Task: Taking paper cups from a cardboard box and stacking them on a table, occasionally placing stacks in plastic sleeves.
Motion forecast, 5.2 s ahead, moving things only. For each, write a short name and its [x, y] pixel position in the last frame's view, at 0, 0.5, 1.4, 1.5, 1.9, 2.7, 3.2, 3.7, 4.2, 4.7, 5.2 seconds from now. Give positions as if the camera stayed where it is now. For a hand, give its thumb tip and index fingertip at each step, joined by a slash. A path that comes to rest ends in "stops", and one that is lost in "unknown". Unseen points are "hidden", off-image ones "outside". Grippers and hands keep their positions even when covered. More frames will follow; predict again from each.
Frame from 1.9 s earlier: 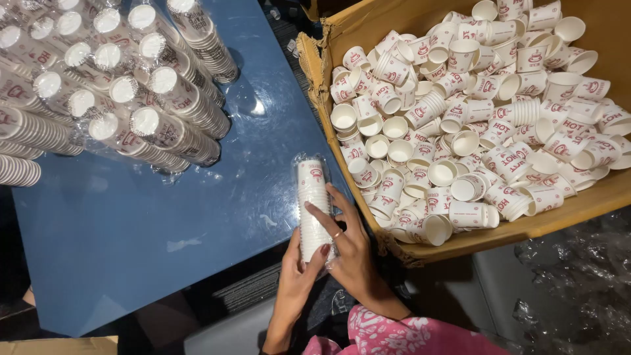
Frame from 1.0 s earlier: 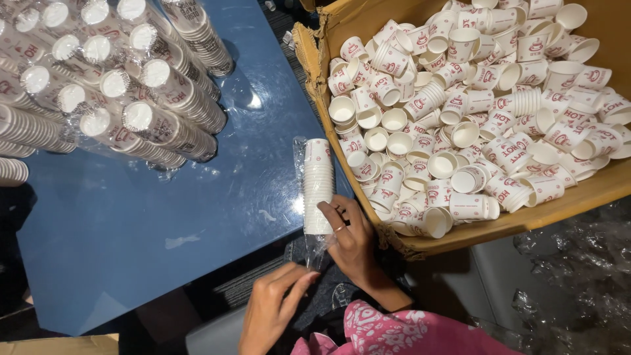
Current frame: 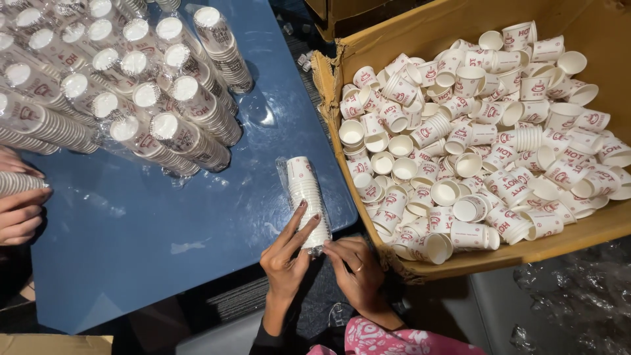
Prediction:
stack of paper cups in plastic sleeve: [308, 202] [305, 205] [306, 202] [286, 186] [234, 94] [245, 90] stops
white paper cup stack: hidden hidden hidden hidden hidden hidden hidden [314, 196] [291, 208] [291, 210] [294, 213]
white paper cups with red print: hidden hidden hidden hidden hidden hidden hidden [403, 211] [438, 175] [432, 160] [306, 216]
left hand: [304, 239]/[313, 218] [322, 243]/[327, 223] [314, 228]/[287, 201] [296, 206]/[266, 180] [258, 114]/[235, 115] [372, 177]/[381, 162] [366, 181]/[373, 169] [330, 207]/[308, 174] [304, 215]/[288, 196] [308, 220]/[289, 191] [309, 223]/[285, 182]
right hand: [327, 251]/[328, 241] [329, 240]/[333, 231] [322, 245]/[318, 237] [321, 243]/[312, 234] [313, 245]/[308, 235] [469, 214]/[468, 195] [418, 220]/[386, 194] [411, 228]/[394, 197] [442, 194]/[448, 148] [429, 181]/[450, 146] [308, 230]/[315, 203]

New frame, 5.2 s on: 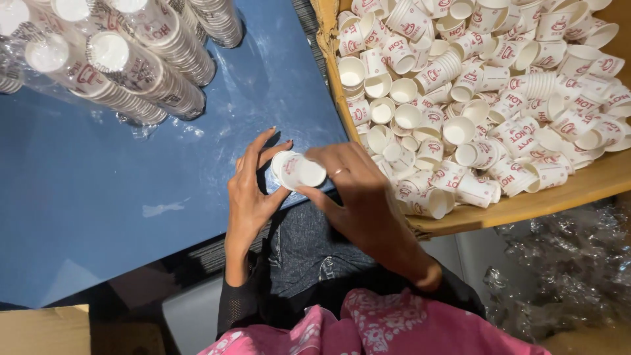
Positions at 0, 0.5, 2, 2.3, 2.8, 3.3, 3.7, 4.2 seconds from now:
white paper cups with red print: [301, 172] [287, 163] hidden hidden hidden hidden hidden hidden
white paper cup with red print: hidden hidden [408, 137] [395, 133] [313, 151] [286, 162] hidden hidden
white paper cups with red print: hidden hidden [423, 149] [418, 144] [440, 135] [317, 182] [294, 164] hidden
left hand: [299, 179]/[271, 130] [304, 191]/[277, 130] [422, 145]/[402, 135] [409, 139]/[375, 127] [320, 163]/[303, 131] [297, 176]/[289, 145] [296, 176]/[267, 132] [273, 189]/[225, 171]
right hand: [302, 188]/[312, 156] [307, 195]/[293, 166] [407, 163]/[445, 103] [395, 162]/[418, 113] [419, 153]/[453, 122] [315, 207]/[330, 160] [296, 183]/[280, 158] [417, 191]/[396, 167]

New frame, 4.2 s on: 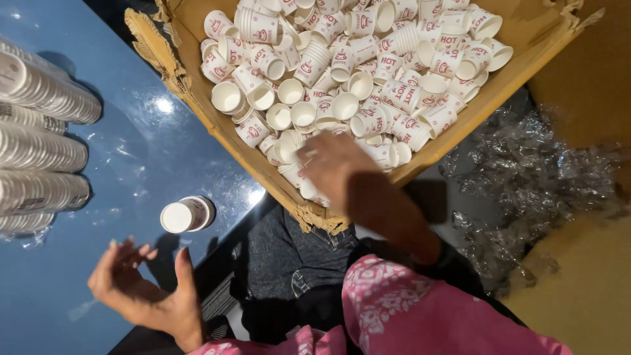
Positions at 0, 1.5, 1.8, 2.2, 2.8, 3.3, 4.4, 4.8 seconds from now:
white paper cup stack: [190, 214] [182, 219] [185, 217] [174, 214] stops
white paper cup with red print: hidden [210, 227] [180, 217] hidden hidden hidden hidden hidden
left hand: [182, 245]/[114, 253] [202, 226]/[168, 205] [206, 226]/[177, 207] [218, 234]/[149, 201] [241, 292]/[239, 287] [293, 229]/[291, 208] [341, 161]/[341, 153] [313, 66]/[314, 47]
right hand: [332, 187]/[304, 173] [218, 244]/[218, 216] [207, 236]/[174, 215] [288, 230]/[281, 239] [361, 141]/[359, 170] [382, 153]/[370, 148] [448, 221]/[476, 185] [370, 158]/[408, 129]

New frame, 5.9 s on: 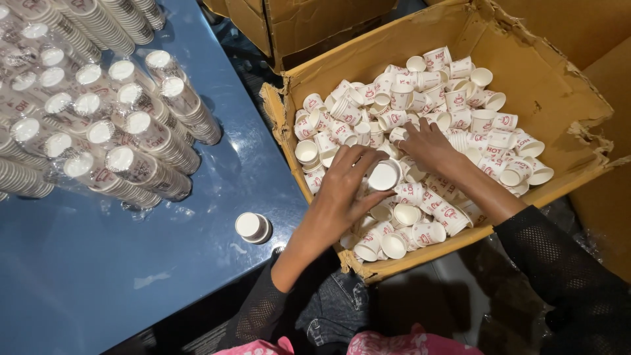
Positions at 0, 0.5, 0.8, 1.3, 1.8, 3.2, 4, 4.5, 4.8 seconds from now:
white paper cup stack: [253, 228] [253, 228] [251, 240] [250, 237] [257, 233] [251, 214] stops
white paper cup with red print: [384, 175] [312, 215] [251, 234] [246, 239] [253, 234] hidden hidden hidden hidden
white paper cup with red print: hidden [407, 139] [405, 129] [374, 195] [282, 234] hidden hidden hidden hidden
white paper cups with red print: hidden hidden hidden hidden hidden hidden [456, 143] [420, 160] [405, 168]
left hand: [389, 195]/[382, 153] [334, 230]/[305, 192] [272, 240]/[242, 219] [269, 244]/[238, 223] [273, 240]/[250, 218] [286, 221]/[228, 196] [367, 203]/[365, 194] [347, 184]/[345, 148] [335, 166]/[347, 152]
right hand: [423, 158]/[398, 145] [407, 139]/[407, 126] [399, 145]/[399, 111] [368, 211]/[379, 174] [281, 257]/[281, 226] [381, 199]/[385, 178] [472, 147]/[480, 122] [405, 176]/[402, 168] [393, 181]/[387, 176]

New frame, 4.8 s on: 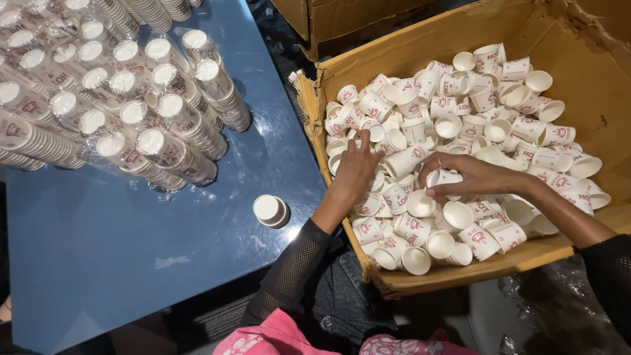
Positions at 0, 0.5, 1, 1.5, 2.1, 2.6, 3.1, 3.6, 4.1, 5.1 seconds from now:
white paper cup stack: [271, 210] [271, 210] [271, 210] [271, 210] [271, 210] [281, 220] [280, 220] [287, 226] [289, 217] [289, 217]
white paper cups with red print: [444, 180] [435, 152] [429, 152] [425, 156] [430, 154] [429, 180] [280, 217] [286, 225] hidden hidden
white paper cup with red print: hidden hidden [402, 156] [399, 144] [347, 221] [279, 215] hidden hidden hidden hidden
white paper cup with red print: hidden hidden hidden hidden hidden hidden hidden hidden [455, 199] [438, 199]
left hand: [364, 169]/[378, 155] [361, 176]/[366, 168] [409, 174]/[401, 148] [412, 161]/[400, 127] [377, 222]/[339, 198] [300, 211]/[286, 201] [296, 225]/[290, 218] [307, 221]/[283, 192] [305, 234]/[231, 228] [396, 203]/[399, 176]
right hand: [428, 193]/[421, 187] [428, 165]/[419, 144] [424, 168]/[421, 141] [422, 177]/[418, 148] [429, 168]/[422, 146] [415, 193]/[416, 164] [272, 233]/[266, 212] [287, 240]/[280, 217] [416, 243]/[406, 226] [428, 213]/[437, 181]

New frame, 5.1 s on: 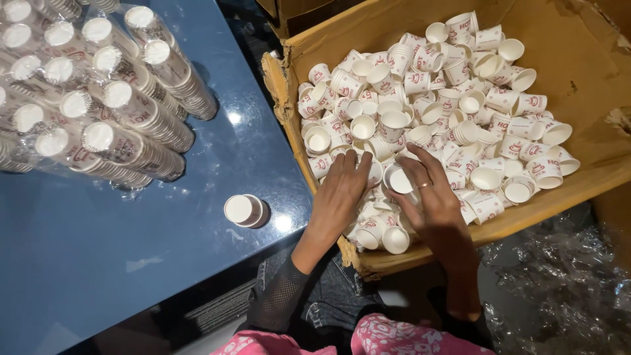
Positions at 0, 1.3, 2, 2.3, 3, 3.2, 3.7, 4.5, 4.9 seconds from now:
white paper cup with red print: [370, 173] [219, 229] [237, 214] hidden hidden hidden hidden hidden hidden
white paper cup with red print: [400, 179] [382, 189] [288, 234] [231, 214] hidden hidden hidden hidden hidden
white paper cups with red print: hidden hidden hidden hidden hidden hidden [377, 129] [374, 115] [394, 90]
left hand: [362, 185]/[364, 157] [254, 226]/[199, 221] [259, 217]/[230, 204] [262, 219]/[240, 198] [316, 254]/[309, 248] [367, 192]/[368, 175] [347, 165]/[359, 139] [384, 143]/[357, 107] [361, 159]/[334, 127]
right hand: [393, 194]/[400, 160] [373, 196]/[384, 167] [290, 246]/[304, 211] [234, 231]/[232, 205] [378, 153]/[371, 147] [379, 145]/[374, 136] [383, 144]/[391, 123] [376, 124]/[392, 89] [396, 96]/[418, 72]

